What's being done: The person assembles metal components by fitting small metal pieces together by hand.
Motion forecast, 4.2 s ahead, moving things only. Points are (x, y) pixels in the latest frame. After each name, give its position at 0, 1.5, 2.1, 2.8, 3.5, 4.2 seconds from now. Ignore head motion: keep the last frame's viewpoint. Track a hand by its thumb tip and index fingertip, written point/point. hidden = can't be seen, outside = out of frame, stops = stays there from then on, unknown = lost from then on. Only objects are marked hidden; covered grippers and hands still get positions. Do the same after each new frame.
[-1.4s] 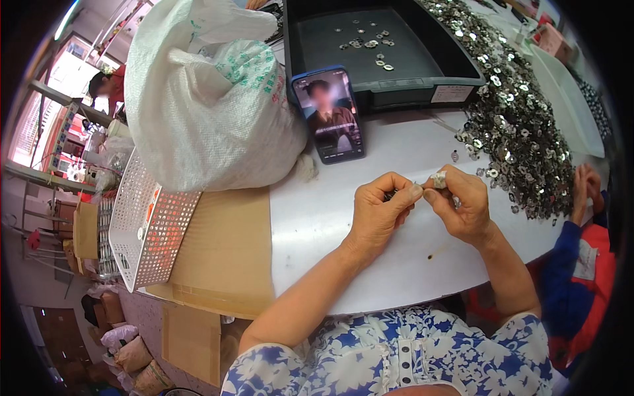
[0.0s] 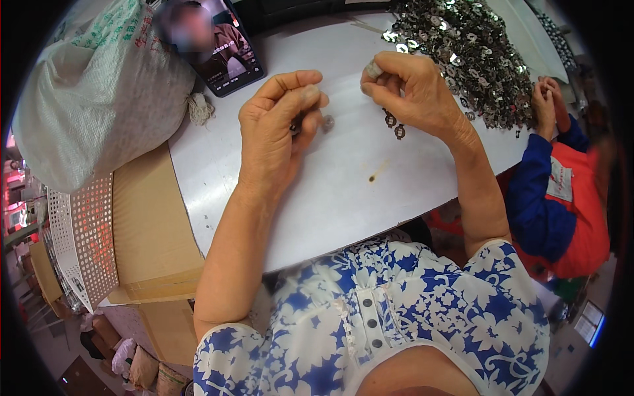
bunch of small metal pieces: (296, 125) (309, 116) (304, 120) (298, 126) (311, 129) (311, 130)
left hand: (312, 87)/(316, 80) (346, 103)/(350, 110) (336, 92)/(338, 98) (302, 88)/(310, 102) (325, 102)/(328, 109) (326, 97)/(336, 95)
right hand: (371, 90)/(377, 85) (358, 97)/(353, 92) (358, 101)/(363, 91) (367, 75)/(369, 80) (362, 89)/(355, 77) (355, 93)/(347, 79)

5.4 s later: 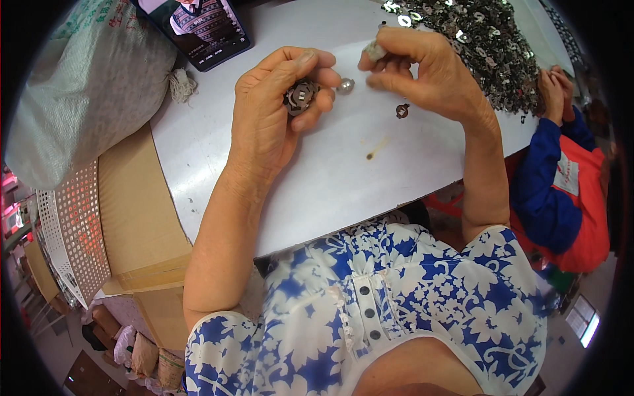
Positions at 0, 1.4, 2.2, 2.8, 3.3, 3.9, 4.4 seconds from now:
small oval metal piece: (346, 86) (346, 86) (346, 86) (347, 83) (348, 80) (313, 98) hidden
small oval metal piece: (402, 111) (402, 111) (402, 111) (402, 111) (402, 111) (402, 111) (371, 80)
right hand: (373, 79)/(373, 68) (415, 22)/(422, 22) (383, 33)/(375, 20) (382, 86)/(383, 75) (361, 56)/(345, 48) (370, 98)/(369, 94) (374, 70)/(375, 62)

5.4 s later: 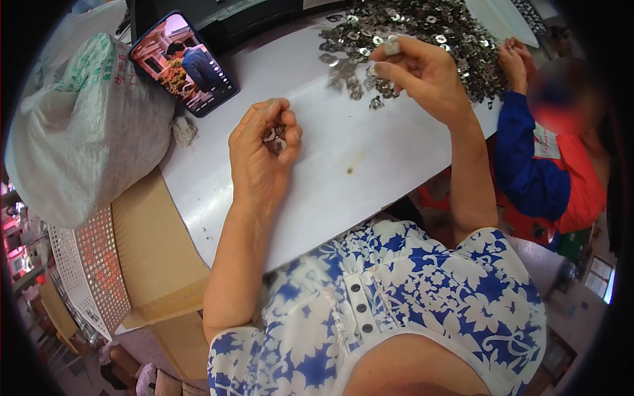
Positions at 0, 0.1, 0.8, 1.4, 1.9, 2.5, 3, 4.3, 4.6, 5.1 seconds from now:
bunch of small metal pieces: (274, 139) (274, 138) hidden hidden (265, 157) (270, 152) (274, 148) (269, 156) (271, 151) (278, 153)
small oval metal piece: hidden hidden (299, 89) (299, 89) (299, 89) (299, 89) (299, 89) (299, 89) (305, 97) (290, 78)
left hand: (271, 104)/(284, 107) (269, 104)/(281, 102) (261, 130)/(257, 112) (292, 140)/(296, 137) (281, 131)/(284, 132) (287, 129)/(285, 134) (301, 141)/(291, 142) (282, 129)/(289, 134) (267, 123)/(278, 133) (267, 117)/(293, 134)
right hand: (381, 68)/(379, 57) (384, 65)/(385, 57) (316, 124)/(314, 110) (313, 141)/(308, 139) (315, 128)/(309, 118) (317, 125)/(311, 121) (313, 131)/(305, 125) (314, 102)/(320, 99) (318, 91)/(319, 87) (311, 94)/(310, 80)

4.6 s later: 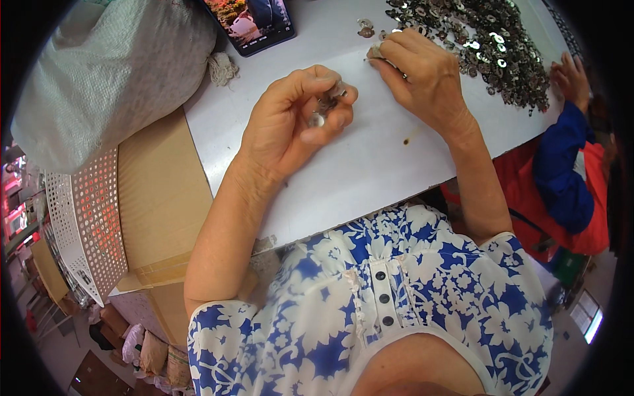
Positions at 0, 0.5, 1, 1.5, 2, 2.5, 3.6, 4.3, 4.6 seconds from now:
bunch of small metal pieces: (322, 109) (330, 112) (324, 108) (305, 86) (299, 96) (318, 102) (329, 108) (313, 100) (306, 94)
small oval metal piece: (365, 24) (365, 24) (365, 24) (365, 24) (349, 17) (359, 58) hidden hidden hidden
small oval metal piece: (369, 58) (363, 31) (357, 44) (345, 68) hidden hidden hidden hidden hidden
left hand: (323, 76)/(334, 89) (324, 70)/(352, 94) (337, 74)/(349, 87) (341, 83)/(343, 73) (306, 67)/(316, 80) (335, 75)/(337, 82) (339, 85)/(358, 87) (319, 63)/(325, 85) (302, 60)/(309, 81)
right hand: (379, 57)/(383, 52) (377, 56)/(379, 42) (368, 44)/(369, 34) (356, 72)/(351, 63) (364, 24)/(366, 14) (367, 48)/(353, 39) (400, 89)/(390, 67) (370, 72)/(369, 61) (376, 74)/(373, 69)

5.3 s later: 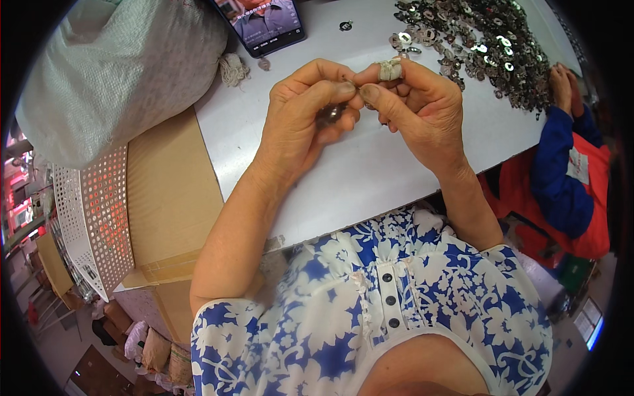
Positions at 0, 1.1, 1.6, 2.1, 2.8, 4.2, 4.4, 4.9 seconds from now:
bunch of small metal pieces: (331, 113) hidden (327, 105) (322, 104) (342, 138) (333, 102) (334, 98) (337, 106)
small oval metal piece: (346, 26) (346, 26) (346, 30) (342, 65) hidden hidden hidden hidden
small oval metal piece: (263, 64) (263, 64) (263, 64) (263, 64) (261, 70) (378, 73) hidden hidden
left hand: (344, 89)/(354, 85) (352, 89)/(354, 102) (339, 79)/(342, 89) (331, 67)/(344, 76) (377, 119)/(382, 118) (342, 68)/(359, 72) (328, 65)/(359, 76) (350, 74)/(364, 81)
right hand: (368, 94)/(362, 85) (377, 79)/(369, 72) (360, 28)/(359, 22) (348, 56)/(337, 39) (278, 69)/(276, 59) (400, 77)/(388, 54) (375, 94)/(375, 78) (405, 100)/(408, 83)

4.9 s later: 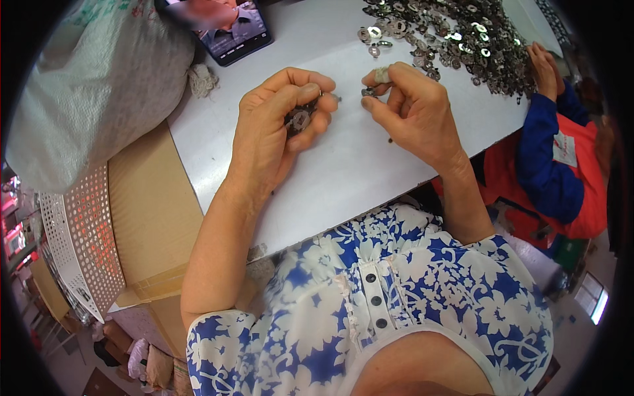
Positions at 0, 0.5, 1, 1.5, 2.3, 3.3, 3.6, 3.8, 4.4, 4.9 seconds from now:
bunch of small metal pieces: (300, 118) (302, 129) (306, 128) (309, 131) (310, 133) (319, 139) (307, 137) (292, 132) (293, 131) (314, 135)
small oval metal piece: hidden (362, 112) (362, 112) (362, 112) (362, 112) (356, 105) (340, 108) (315, 105) hidden hidden
small oval metal piece: (369, 92) (382, 88) (367, 90) (367, 90) hidden hidden hidden hidden (340, 118) (354, 114)
left hand: (312, 83)/(327, 89) (328, 95)/(335, 102) (331, 93)/(335, 101) (332, 97)/(338, 103) (333, 100)/(339, 105) (342, 110)/(343, 116) (327, 109)/(329, 114) (289, 117)/(300, 105) (300, 97)/(302, 108) (341, 107)/(344, 105)
right hand: (372, 104)/(375, 86) (387, 99)/(385, 73) (393, 108)/(392, 95) (378, 90)/(382, 85) (364, 104)/(371, 93) (375, 113)/(381, 83) (361, 108)/(366, 69) (337, 114)/(321, 99) (352, 123)/(352, 119) (359, 100)/(359, 91)

